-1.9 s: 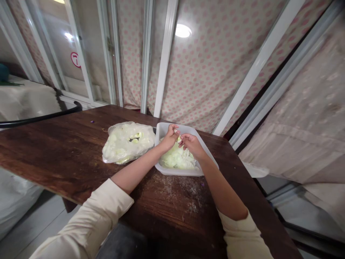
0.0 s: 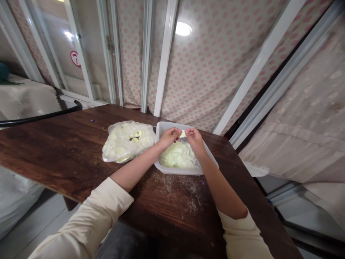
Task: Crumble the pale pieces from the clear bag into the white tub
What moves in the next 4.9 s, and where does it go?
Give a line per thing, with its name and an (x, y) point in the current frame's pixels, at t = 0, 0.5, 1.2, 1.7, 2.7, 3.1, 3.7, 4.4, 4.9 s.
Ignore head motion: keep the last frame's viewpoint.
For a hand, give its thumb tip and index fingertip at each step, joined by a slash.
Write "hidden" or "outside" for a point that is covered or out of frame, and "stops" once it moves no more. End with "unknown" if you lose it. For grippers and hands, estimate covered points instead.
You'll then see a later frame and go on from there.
right hand: (185, 130)/(187, 133) (185, 132)/(190, 139) (183, 133)/(185, 136) (184, 132)/(182, 132) (191, 129)/(190, 140) (183, 133)/(184, 136) (183, 133)/(183, 134) (184, 133)/(184, 135) (184, 132)/(184, 131)

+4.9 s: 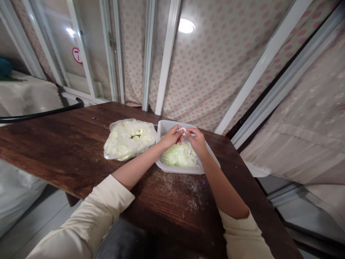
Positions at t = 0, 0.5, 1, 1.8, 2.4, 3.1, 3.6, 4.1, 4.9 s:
left hand: (184, 129)/(182, 133) (183, 130)/(183, 133) (185, 131)/(182, 135) (162, 122)/(157, 126) (138, 144)/(135, 142) (181, 129)/(180, 127) (185, 137)/(187, 132) (183, 138)/(187, 136) (182, 132)/(186, 132)
right hand: (186, 131)/(186, 130) (185, 132)/(188, 135) (190, 130)/(194, 130) (192, 129)/(193, 130) (190, 131)/(191, 131) (185, 132)/(178, 136) (184, 134)/(181, 137) (183, 138)/(181, 138) (182, 135)/(181, 136)

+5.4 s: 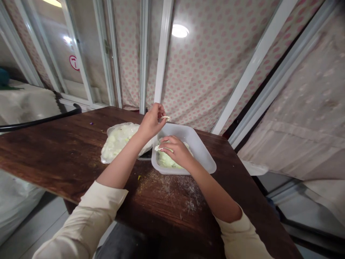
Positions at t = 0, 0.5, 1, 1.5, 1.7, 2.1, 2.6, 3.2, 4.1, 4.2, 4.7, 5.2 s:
pale yellow layered piece: (167, 117) (170, 121) (183, 128) (186, 130) (185, 131) (184, 129) (189, 131) (186, 131) (196, 134) (196, 135) (188, 130) (185, 137)
small pale yellow chunk: (158, 148) (154, 148) hidden hidden hidden hidden hidden hidden (135, 159) stops
left hand: (165, 119)/(166, 112) (169, 123)/(167, 117) (183, 129)/(181, 124) (187, 129)/(184, 134) (188, 131)/(184, 139) (189, 130)/(180, 135) (193, 132)/(180, 139) (188, 128)/(180, 137) (196, 128)/(192, 141) (196, 130)/(193, 143) (189, 130)/(183, 137) (180, 139)/(181, 139)
right hand: (161, 149)/(157, 149) (155, 155)/(152, 152) (184, 132)/(185, 137) (188, 131)/(188, 140) (189, 131)/(187, 140) (185, 132)/(189, 141) (190, 131)/(187, 140) (189, 131)/(189, 141) (200, 131)/(193, 140) (201, 131)/(193, 139) (192, 128)/(188, 136) unknown

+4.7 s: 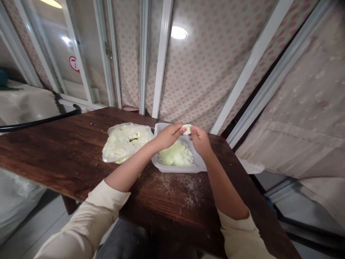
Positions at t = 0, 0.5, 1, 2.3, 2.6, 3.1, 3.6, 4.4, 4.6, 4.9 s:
pale yellow layered piece: (187, 129) (184, 137) (180, 134) (180, 138) (183, 137) (181, 139) stops
left hand: (187, 129)/(182, 136) (179, 139)/(180, 139) (184, 134)/(183, 138) (180, 132)/(181, 138) (183, 134)/(182, 140) (181, 133)/(180, 139) stops

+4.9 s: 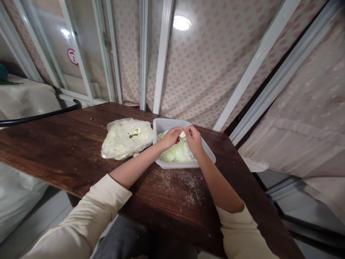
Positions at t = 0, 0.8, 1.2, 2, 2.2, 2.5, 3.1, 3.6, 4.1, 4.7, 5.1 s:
left hand: (183, 127)/(182, 134) (184, 128)/(182, 135) (179, 125)/(179, 132) (181, 125)/(180, 131) (181, 127)/(180, 132) (183, 130)/(183, 135) (181, 130)/(182, 135) (186, 130)/(186, 136) (181, 126)/(178, 133) stops
right hand: (185, 128)/(185, 134) (186, 128)/(187, 135) (189, 126)/(192, 136) (186, 128)/(187, 133) (191, 126)/(186, 133) (184, 129)/(185, 134) (187, 128)/(189, 136) (185, 129)/(188, 138) (182, 130)/(184, 134) (190, 126)/(189, 132) (186, 128)/(183, 132)

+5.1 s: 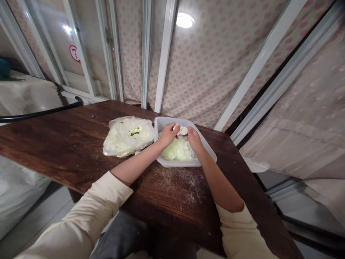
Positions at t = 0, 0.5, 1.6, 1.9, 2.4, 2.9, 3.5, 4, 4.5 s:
right hand: (187, 127)/(184, 132) (190, 126)/(193, 136) (189, 126)/(187, 133) (186, 129)/(193, 138) (183, 129)/(184, 135) (190, 126)/(190, 132) (186, 128)/(188, 134) (184, 128)/(185, 135) (188, 126)/(188, 136)

